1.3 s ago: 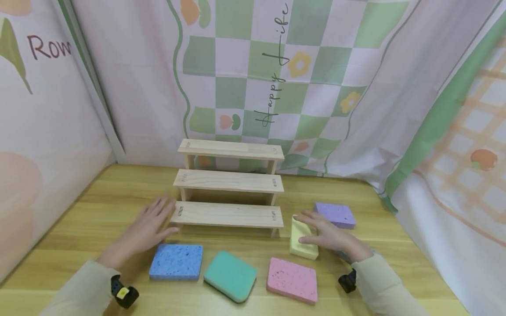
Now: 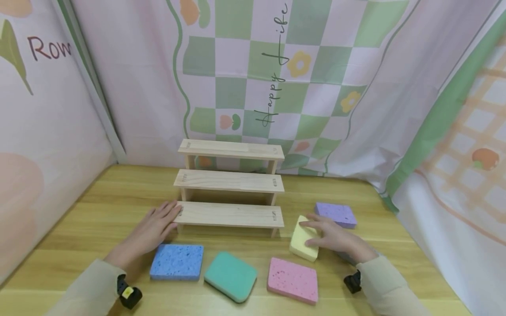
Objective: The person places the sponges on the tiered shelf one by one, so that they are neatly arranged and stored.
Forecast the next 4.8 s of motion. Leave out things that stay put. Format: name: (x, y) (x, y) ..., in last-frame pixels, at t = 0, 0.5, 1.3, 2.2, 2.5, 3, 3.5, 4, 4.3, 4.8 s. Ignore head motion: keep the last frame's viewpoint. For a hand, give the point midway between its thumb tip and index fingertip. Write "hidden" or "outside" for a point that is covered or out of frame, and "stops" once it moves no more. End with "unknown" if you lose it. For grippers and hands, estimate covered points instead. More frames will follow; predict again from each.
yellow sponge: (306, 238) (307, 242) (306, 242) (310, 242) (312, 235) (304, 213) (289, 193) (271, 175) (263, 168) (246, 158)
right hand: (313, 234) (321, 238) (327, 236) (332, 237) (332, 231) (324, 211) (308, 193) (291, 175) (284, 168) (266, 155)

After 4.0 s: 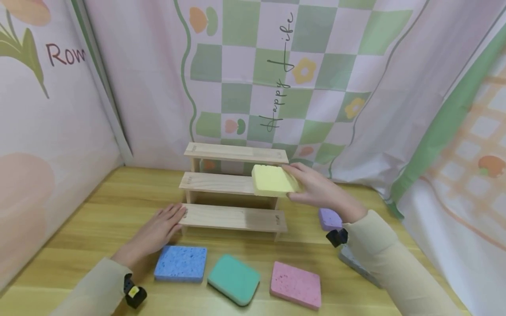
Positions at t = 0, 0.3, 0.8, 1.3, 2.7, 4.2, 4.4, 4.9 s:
yellow sponge: (275, 179) (267, 172) (250, 161) (233, 153) (219, 149) stops
right hand: (295, 179) (288, 172) (270, 159) (252, 151) (237, 150) (237, 151) (240, 149) (253, 144)

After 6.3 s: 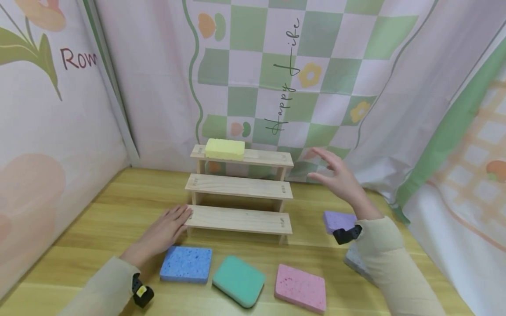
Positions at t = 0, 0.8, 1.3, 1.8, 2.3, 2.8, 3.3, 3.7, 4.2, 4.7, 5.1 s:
purple sponge: (340, 222) (340, 222) (340, 222) (340, 222) (344, 224) (341, 224) (341, 223) (341, 224) (340, 213) (338, 194) (334, 184)
right hand: (320, 161) (342, 188) (350, 204) (353, 216) (354, 222) (354, 225) (354, 226) (355, 225) (355, 213) (353, 194) (352, 184)

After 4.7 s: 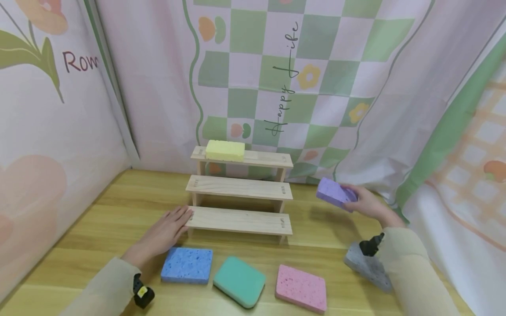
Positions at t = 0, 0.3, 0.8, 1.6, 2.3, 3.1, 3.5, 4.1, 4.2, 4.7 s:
purple sponge: (337, 194) (334, 184) (325, 170) (298, 160) (280, 156) (270, 156) (269, 156) stops
right hand: (353, 194) (351, 185) (342, 171) (314, 160) (298, 156) (286, 156) (284, 156) stops

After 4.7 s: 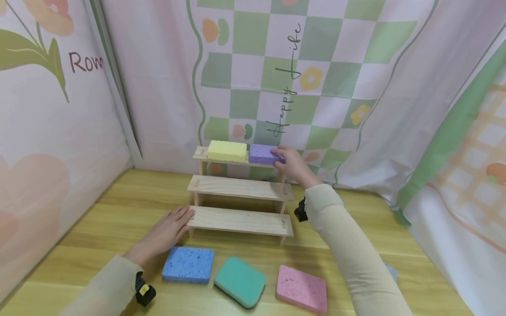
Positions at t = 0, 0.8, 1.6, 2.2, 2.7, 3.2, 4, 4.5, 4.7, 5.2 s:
gray sponge: (393, 273) (393, 273) (393, 273) (393, 273) (393, 273) (393, 273) (393, 273) (372, 269) (371, 269) (368, 264)
right hand: (284, 156) (296, 158) (318, 181) (329, 203) (339, 225) (350, 239) (374, 257) (380, 264) (380, 263) (378, 259)

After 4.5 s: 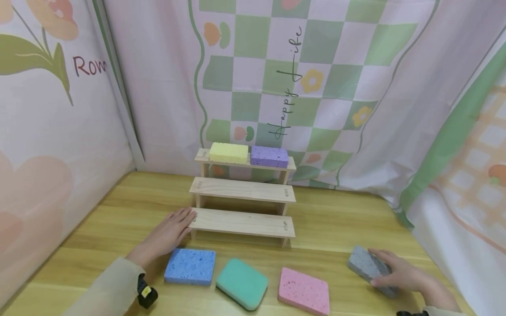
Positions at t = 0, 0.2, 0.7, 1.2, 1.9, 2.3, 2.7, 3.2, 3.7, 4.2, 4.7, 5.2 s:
gray sponge: (374, 271) (374, 270) (370, 266) (362, 247) (346, 226) (339, 219) (323, 211) (304, 203) (287, 197) (271, 190) (253, 187) (236, 185)
right hand: (383, 266) (382, 265) (380, 261) (373, 247) (360, 228) (352, 221) (338, 212) (321, 204) (303, 199) (287, 193) (268, 189) (252, 188)

